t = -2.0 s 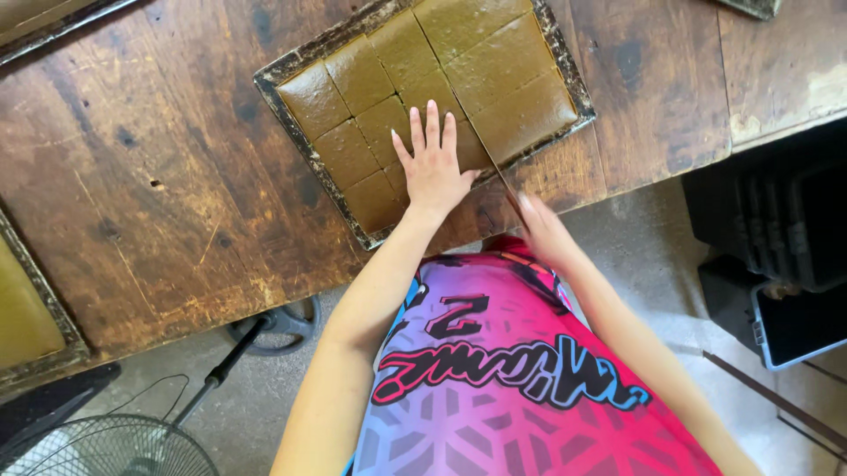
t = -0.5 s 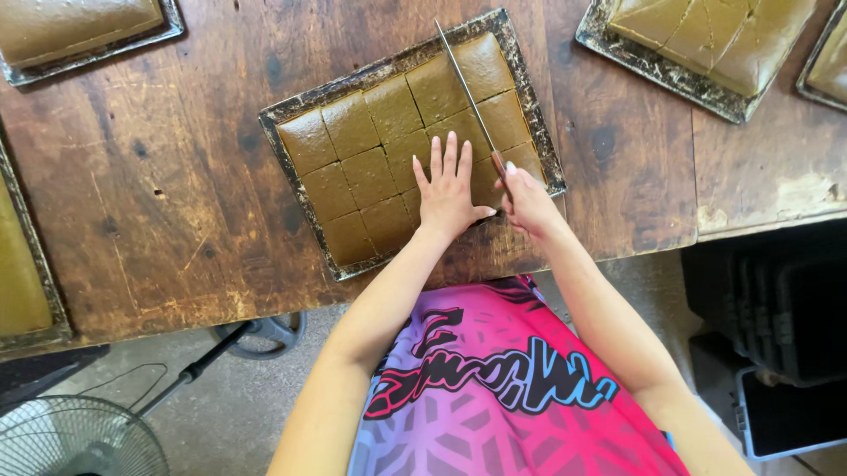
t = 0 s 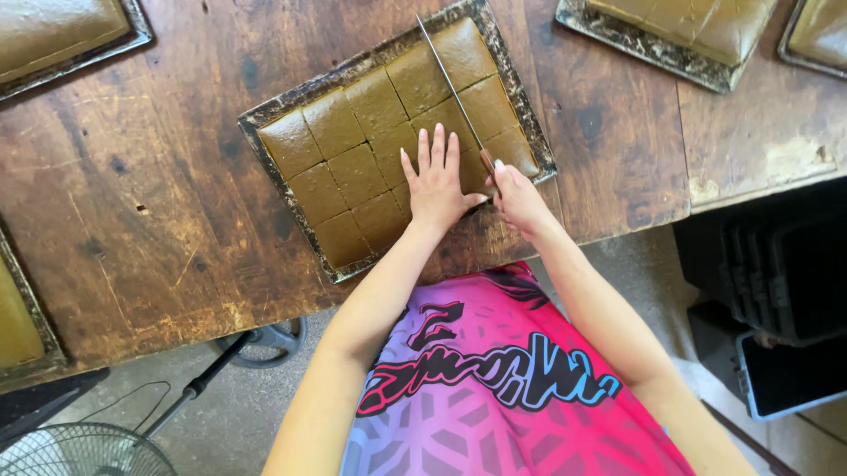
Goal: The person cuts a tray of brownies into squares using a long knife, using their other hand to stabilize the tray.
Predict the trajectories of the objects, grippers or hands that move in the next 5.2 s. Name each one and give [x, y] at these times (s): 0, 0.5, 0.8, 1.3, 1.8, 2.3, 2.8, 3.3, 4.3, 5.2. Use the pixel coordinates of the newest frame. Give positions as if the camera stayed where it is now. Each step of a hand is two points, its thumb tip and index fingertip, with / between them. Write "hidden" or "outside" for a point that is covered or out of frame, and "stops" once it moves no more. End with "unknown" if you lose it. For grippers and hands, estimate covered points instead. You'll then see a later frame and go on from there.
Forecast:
long knife with wooden handle: [463, 111] [479, 131] [492, 159] [506, 206] [524, 271] [602, 179] [580, 77] [542, 134] [575, 256] [540, 303]
left hand: [481, 204]/[451, 136] [483, 204]/[455, 134] [483, 201]/[455, 134] [481, 204]/[454, 135] [480, 207]/[454, 140] [483, 251]/[461, 196] [427, 318]/[403, 291] [458, 282]/[437, 257] [431, 245]/[429, 233] [443, 262]/[437, 246]
right hand: [503, 169]/[493, 187] [515, 179]/[505, 201] [521, 196]/[509, 216] [537, 241]/[524, 261] [561, 332]/[546, 345] [614, 219]/[601, 229] [584, 95]/[581, 104] [560, 177]/[568, 170] [608, 315]/[621, 303] [598, 340]/[602, 322]

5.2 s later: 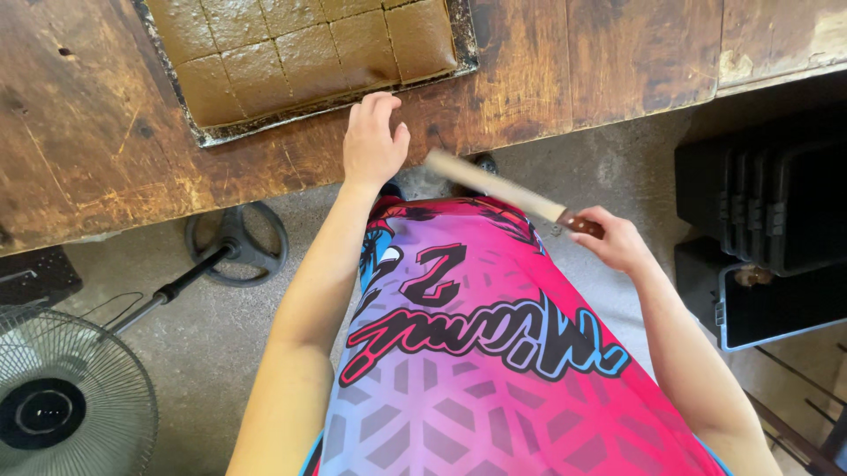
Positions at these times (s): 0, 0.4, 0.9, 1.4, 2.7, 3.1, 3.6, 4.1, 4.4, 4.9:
long knife with wooden handle: [516, 196] [528, 103] [476, 121] [473, 126] [472, 122] [468, 123] [471, 123] [566, 128] [720, 96] [639, 307]
metal tray of sliced brownies: [307, 19] [307, 19] [307, 19] [307, 19] [307, 19] [307, 19] [307, 19] [307, 19] [307, 19] outside
left hand: [402, 126]/[395, 104] [416, 124]/[397, 102] [405, 143]/[385, 121] [415, 131]/[407, 131] [431, 93]/[445, 116] [427, 91]/[442, 113] [424, 89]/[439, 112] [409, 70]/[416, 93] outside outside
right hand: [573, 236]/[581, 218] [574, 173]/[561, 181] [539, 168]/[524, 188] [532, 170]/[519, 189] [533, 166]/[528, 188] [527, 164]/[523, 188] [536, 176]/[533, 198] [622, 186]/[600, 206] [650, 219]/[659, 211] [608, 357]/[623, 365]

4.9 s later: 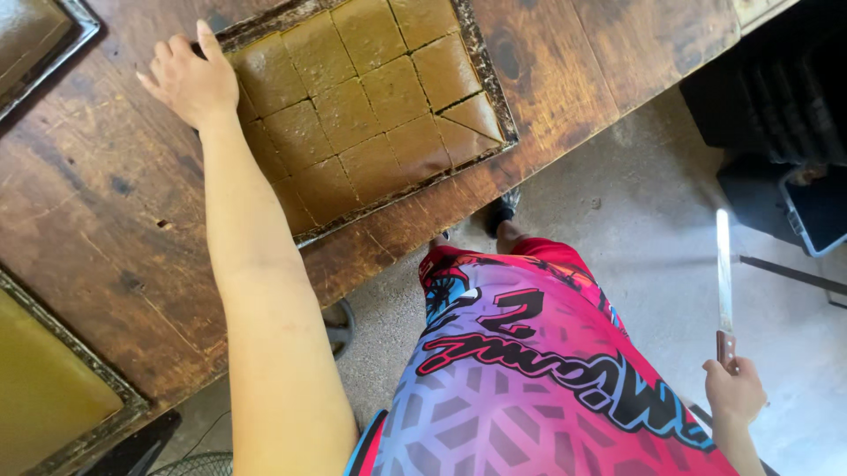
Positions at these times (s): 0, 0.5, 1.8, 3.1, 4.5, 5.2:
long knife with wooden handle: [724, 294] [684, 234] [585, 271] [547, 230] [542, 232] [664, 265]
metal tray of sliced brownies: [355, 114] [359, 141] [446, 135] [423, 133] [423, 133] [410, 142]
left hand: [202, 29]/[186, 41] [217, 144]/[201, 150] [533, 251]/[512, 244] [519, 206]/[526, 221] [513, 204]/[520, 219] [515, 227]/[516, 240]
right hand: [709, 353]/[728, 356] [679, 298]/[694, 295] [621, 295]/[603, 303] [601, 282]/[588, 299] [597, 287]/[585, 305] [695, 322]/[669, 337]

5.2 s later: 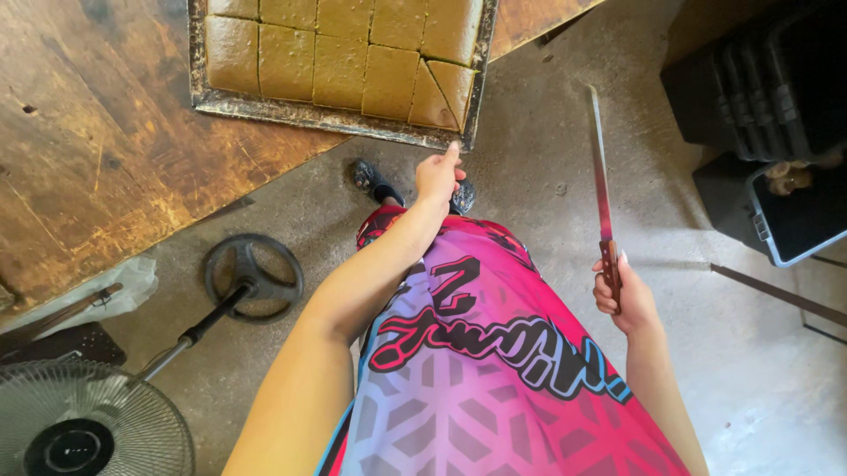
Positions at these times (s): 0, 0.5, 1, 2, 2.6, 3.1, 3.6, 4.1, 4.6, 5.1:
long knife with wooden handle: [602, 198] [595, 221] [531, 219] [372, 166] [374, 165] [366, 165] [375, 166] [369, 167] [352, 161] [384, 174]
metal tray of sliced brownies: [344, 24] [342, 51] [360, 65] [305, 110] stops
left hand: [455, 144]/[457, 162] [374, 185]/[377, 193] [310, 211]/[310, 216] [359, 195]/[310, 153] [356, 192]/[315, 152] [323, 162]/[283, 140] stops
right hand: [624, 258]/[598, 273] [613, 244]/[603, 261] [567, 246]/[561, 259] [442, 198]/[440, 217] [445, 195]/[446, 213] [435, 191]/[438, 212] [443, 195]/[448, 212] [434, 195]/[441, 213] [428, 193]/[437, 211] [449, 201]/[458, 220]

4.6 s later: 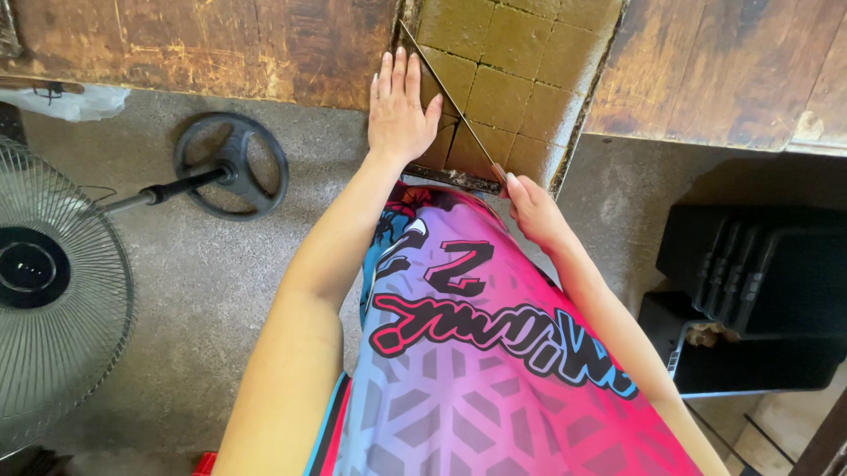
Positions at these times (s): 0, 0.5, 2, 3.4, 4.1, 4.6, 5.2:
long knife with wooden handle: [462, 116] [483, 146] [503, 195] [497, 73] [493, 68] [487, 62] [507, 97]
left hand: [439, 98]/[412, 52] [439, 97]/[413, 52] [477, 172]/[500, 145] [516, 96]/[482, 44] [464, 42]/outside stops
right hand: [516, 186]/[509, 205] [531, 203]/[523, 223] [541, 237]/[535, 251] [553, 138]/[538, 161] [546, 130]/[536, 154] [545, 129]/[536, 155] [559, 150]/[546, 176]

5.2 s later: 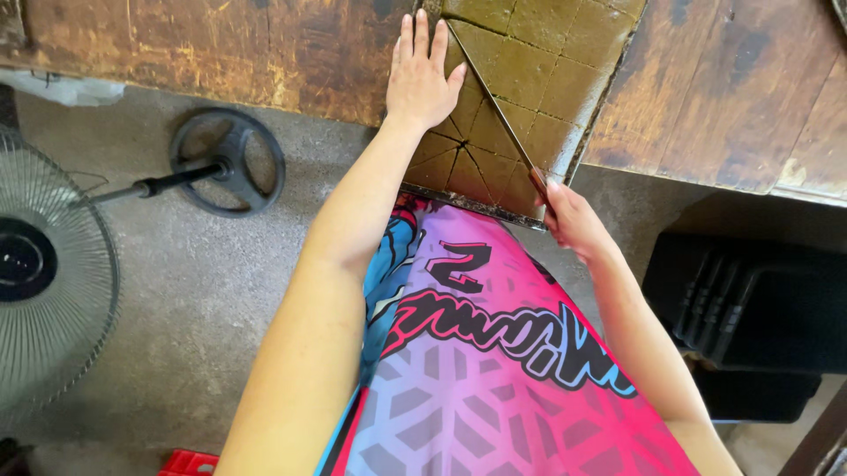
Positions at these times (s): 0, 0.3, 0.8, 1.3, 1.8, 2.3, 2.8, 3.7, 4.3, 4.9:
long knife with wooden handle: [503, 122] [502, 120] [528, 178] [545, 192] [563, 233] [556, 234] [557, 258] [560, 75] [553, 57] [549, 55]
left hand: [463, 67]/[439, 19] [462, 62]/[437, 15] [459, 64]/[437, 18] [521, 144]/[529, 88] [537, 211]/[551, 200] [523, 199]/[543, 185] [508, 191]/[535, 172] [578, 107]/[544, 39] [548, 43]/outside [518, 16]/outside
right hand: [550, 177]/[536, 201] [550, 190]/[538, 213] [566, 227]/[554, 246] [578, 243]/[564, 262] [597, 282]/[584, 297] [591, 281]/[576, 297] [597, 313]/[582, 325] [600, 140]/[578, 161] [598, 122]/[581, 148] [591, 115]/[576, 141]

